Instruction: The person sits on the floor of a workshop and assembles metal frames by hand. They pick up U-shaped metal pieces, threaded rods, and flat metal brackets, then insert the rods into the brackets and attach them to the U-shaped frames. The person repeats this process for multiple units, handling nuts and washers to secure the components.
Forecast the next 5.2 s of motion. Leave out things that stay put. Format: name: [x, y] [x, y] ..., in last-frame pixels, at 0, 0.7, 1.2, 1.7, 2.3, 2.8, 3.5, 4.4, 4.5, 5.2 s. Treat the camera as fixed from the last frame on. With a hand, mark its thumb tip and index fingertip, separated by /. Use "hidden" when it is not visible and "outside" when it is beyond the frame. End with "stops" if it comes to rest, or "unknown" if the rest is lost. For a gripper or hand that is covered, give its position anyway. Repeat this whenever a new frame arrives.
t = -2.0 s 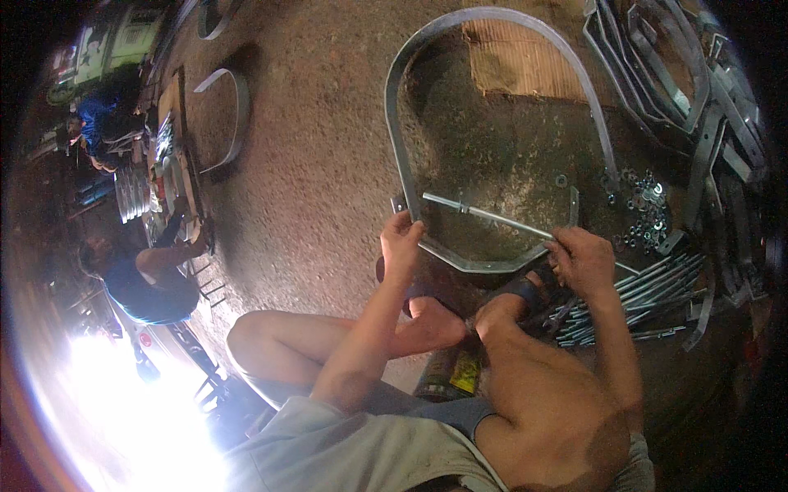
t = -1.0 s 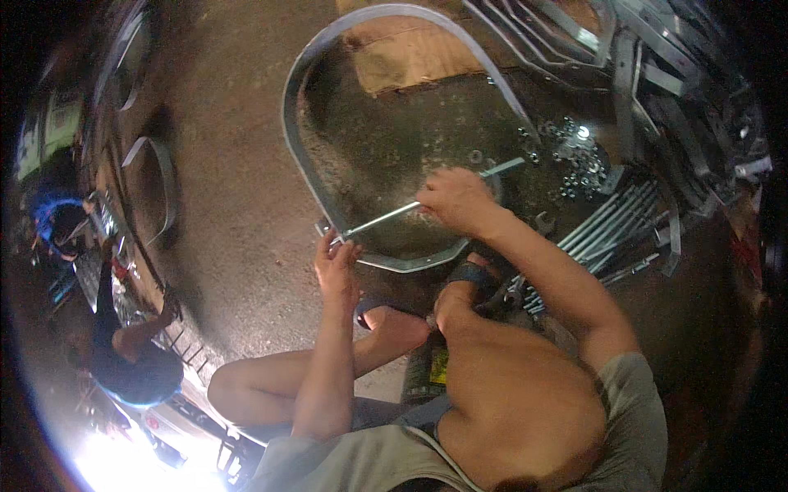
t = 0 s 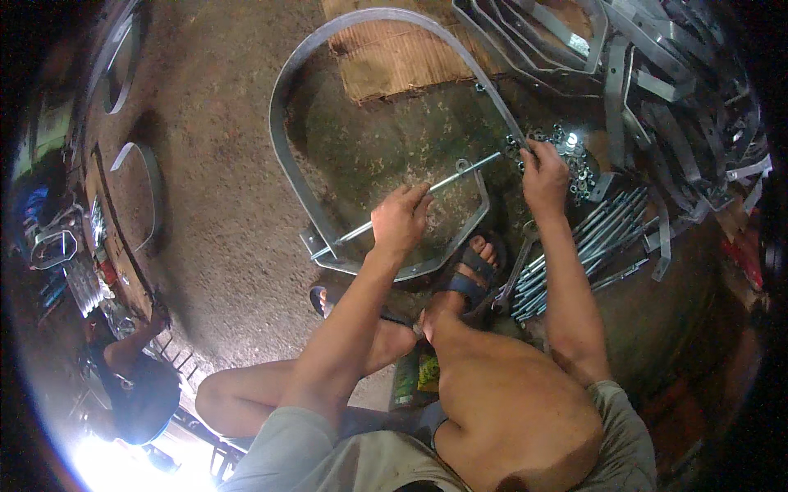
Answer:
U-shaped metal band: [357, 16] [351, 18] [354, 19] [337, 26] [334, 29] [327, 25] [325, 31] [333, 25] [334, 25] [320, 25]
threaded metal rod: [406, 203] [422, 187] [419, 191] [414, 195] [409, 195] [407, 195] [397, 196] stops
angled flat metal bracket: [419, 271] [419, 271] [419, 271] [419, 271] [419, 271] [419, 271] [418, 268] [400, 272] [394, 273] [394, 273]
left hand: [428, 198]/[425, 186] [440, 185]/[437, 173] [435, 189]/[433, 179] [441, 188]/[439, 176] [433, 190]/[433, 177] [430, 191]/[430, 180] [325, 244]/[300, 244] [332, 227]/[305, 212] [375, 210]/[353, 185] [417, 187]/[406, 181]
right hand: [526, 151]/[528, 142] [513, 161]/[517, 153] [513, 161]/[517, 154] [501, 131]/[514, 130] [492, 129]/[499, 130] [492, 133]/[493, 134] [493, 138]/[493, 137] [482, 143]/[486, 142] stops

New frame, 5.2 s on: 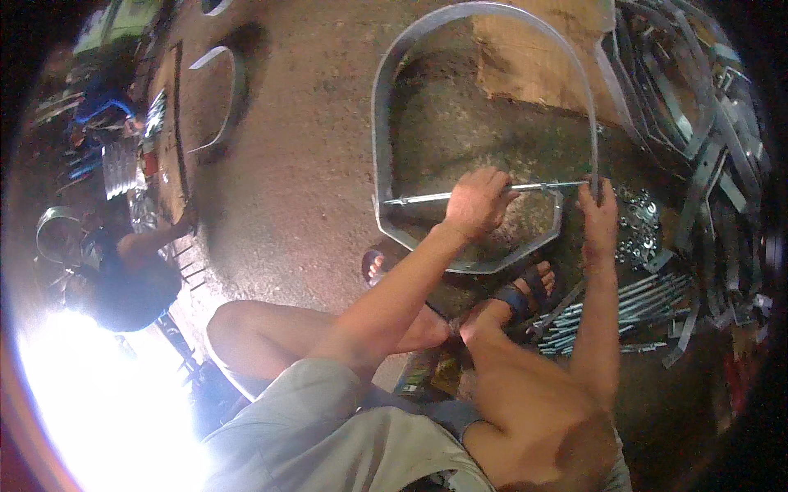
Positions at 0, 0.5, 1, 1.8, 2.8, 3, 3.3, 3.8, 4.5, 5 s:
U-shaped metal band: [474, 9] [476, 6] outside outside [217, 62] [206, 80] [216, 85] [241, 67] [225, 77] [191, 106]
threaded metal rod: [486, 191] [479, 187] [483, 188] [463, 198] hidden hidden hidden hidden hidden hidden
angled flat metal bracket: [480, 267] [480, 267] [480, 265] [408, 244] [477, 274] [467, 299] [457, 325] [447, 352] [441, 345] [430, 351]
left hand: [512, 195]/[504, 186] [498, 190]/[490, 181] [540, 185]/[525, 164] [570, 189]/[549, 192] [292, 133]/[332, 107] [285, 144]/[318, 116] [286, 138]/[317, 118] [301, 123]/[336, 96] [333, 173]/[395, 134] [313, 206]/[358, 179]
right hand: [581, 185]/[582, 178] [577, 206]/[579, 181] [580, 191]/[572, 175] [537, 207]/[542, 202] [467, 223]/[480, 168] [444, 268]/[452, 207] [425, 286]/[419, 221] [337, 219]/[384, 210] [332, 212]/[341, 226] [337, 218]/[345, 242]

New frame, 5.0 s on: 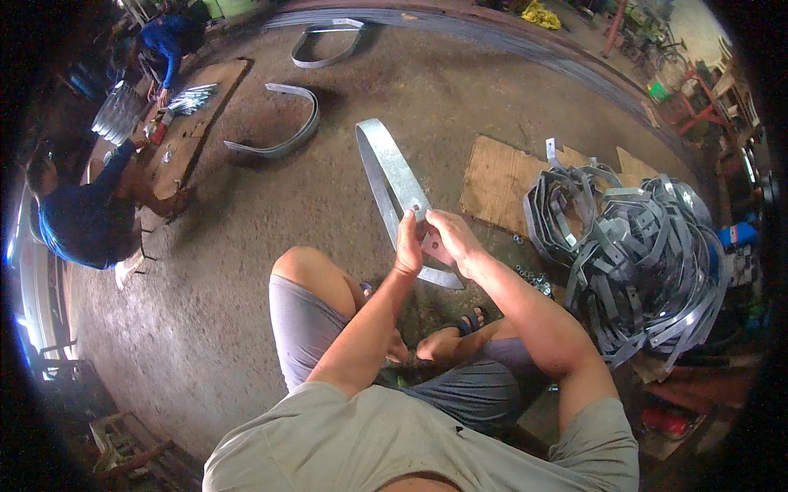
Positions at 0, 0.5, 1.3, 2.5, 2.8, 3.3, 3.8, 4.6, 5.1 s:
U-shaped metal band: [371, 130] [373, 130] [365, 132] [364, 131] [368, 129] [368, 127] [308, 167] [300, 183] [304, 174]
angled flat metal bracket: [456, 282] [459, 279] [462, 283] [450, 295] [447, 295] [448, 286] [458, 269] [471, 274] [472, 276]
left hand: [407, 211]/[426, 210] [408, 204]/[424, 208] [412, 189]/[417, 184] [419, 175]/[426, 165] [416, 171]/[425, 157] [432, 172]/[434, 161] [401, 178]/[400, 169] [424, 193]/[421, 187] [439, 193]/[434, 187]
right hand: [431, 213]/[424, 227] [433, 214]/[425, 227] [446, 242]/[454, 251] [453, 231]/[449, 246] [446, 240]/[442, 250] [436, 222]/[438, 242] [418, 216]/[425, 231] [437, 226]/[441, 238] [446, 225]/[449, 237]

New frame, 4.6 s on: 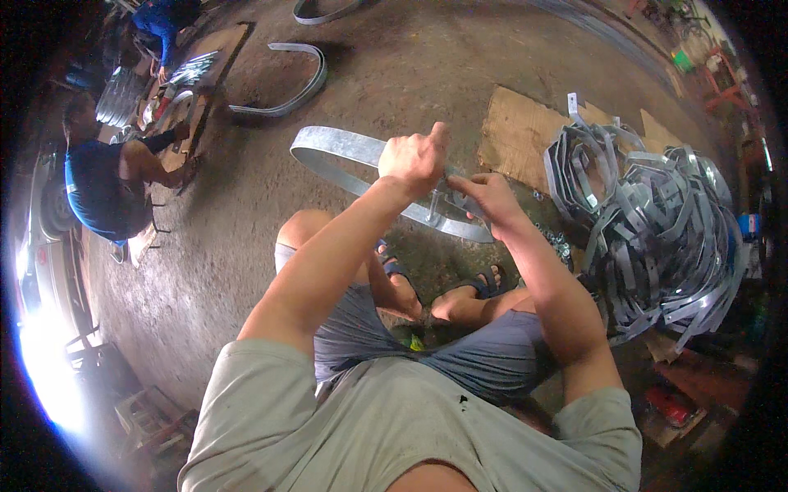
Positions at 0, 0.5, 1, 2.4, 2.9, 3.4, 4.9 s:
U-shaped metal band: [304, 140] [308, 131] [311, 135] [337, 115] [335, 114] [326, 118] [311, 134]
threaded metal rod: [435, 204] [435, 202] [442, 207] hidden hidden [441, 204] [439, 158]
angled flat metal bracket: [488, 234] [488, 236] [495, 239] [502, 253] [501, 257] [500, 241] [497, 223]
left hand: [438, 146]/[435, 140] [454, 147]/[449, 140] [457, 154]/[451, 145] [476, 170]/[476, 159] [483, 168]/[480, 159] [446, 140]/[444, 132] [437, 108]/[421, 83]
right hand: [452, 182]/[456, 194] [462, 180]/[465, 193] [461, 191]/[468, 196] [474, 202]/[485, 207] [487, 202]/[492, 213] [460, 205]/[468, 191] [453, 184]/[457, 169]

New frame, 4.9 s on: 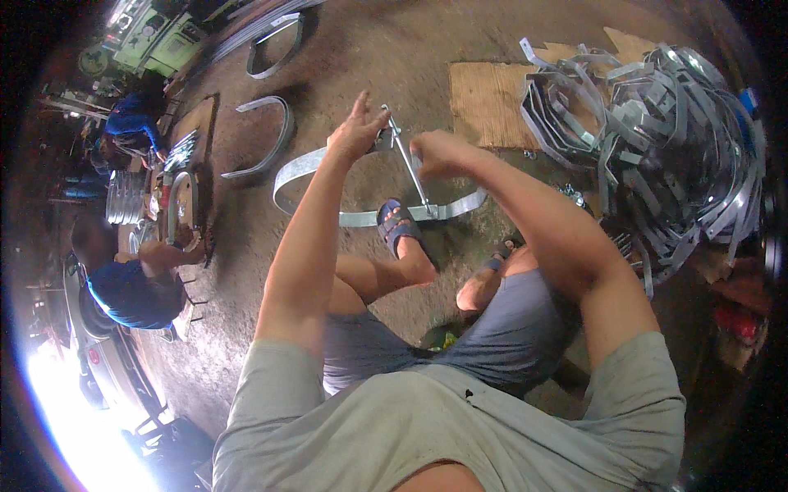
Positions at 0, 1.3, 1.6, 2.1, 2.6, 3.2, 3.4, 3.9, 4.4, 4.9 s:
U-shaped metal band: [282, 181] [276, 188] [269, 192] [269, 189] [277, 183] [277, 187] [275, 188] stops
threaded metal rod: [406, 157] [402, 188] [379, 192] [388, 187] [399, 186] [412, 180] [405, 179] [391, 181] stops
angled flat metal bracket: [475, 199] [454, 219] [454, 217] [535, 208] [511, 208] stops
left hand: [382, 113]/[363, 96] [383, 136]/[376, 139] [332, 146]/[335, 154] [360, 135]/[357, 143] [369, 136]/[366, 144] [380, 137]/[381, 128] [373, 136]/[374, 126] [369, 136]/[368, 128] [369, 135]/[370, 124] [369, 132]/[370, 122]
right hand: [424, 178]/[424, 161] [417, 183]/[401, 161] [416, 162]/[397, 143] [578, 144]/[585, 140] [431, 119]/[426, 120] [409, 150]/[405, 165] [399, 152]/[395, 168] [389, 165]/[382, 179] [396, 163]/[389, 179] [396, 160]/[388, 177]

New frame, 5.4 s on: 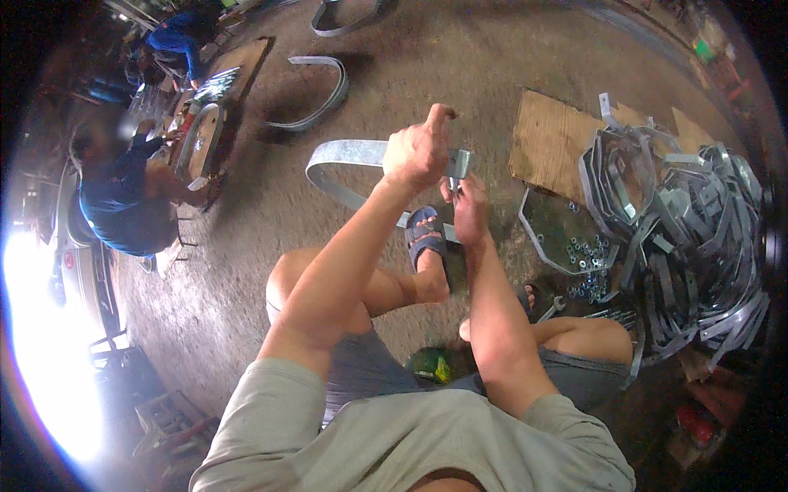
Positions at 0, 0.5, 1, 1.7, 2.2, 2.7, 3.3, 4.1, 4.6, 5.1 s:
U-shaped metal band: [315, 156] [339, 155] [331, 175] [316, 168] [306, 171] [307, 169] [309, 167] stops
threaded metal rod: [453, 192] [455, 203] [456, 215] [461, 211] [449, 214] [451, 214] [453, 211] [454, 213] stops
angled flat metal bracket: [554, 264] [554, 264] [554, 264] [553, 242] [553, 182] [471, 169] [458, 181] [474, 156] [475, 172] [530, 168]
left hand: [445, 129]/[446, 117] [435, 139]/[428, 107] [409, 144]/[408, 129] [421, 139]/[416, 126] [409, 139]/[398, 119] [407, 142]/[402, 128] [411, 140]/[408, 126] [411, 141]/[405, 130] [413, 140]/[409, 128] [451, 170]/[437, 148]
right hand: [465, 167]/[448, 176] [432, 140]/[444, 123] [558, 119]/[577, 107] [548, 249]/[550, 248] [568, 170]/[562, 160] [522, 215]/[527, 190] [519, 218]/[524, 194] [525, 205]/[529, 176] [519, 213]/[524, 190] [541, 205]/[548, 180]

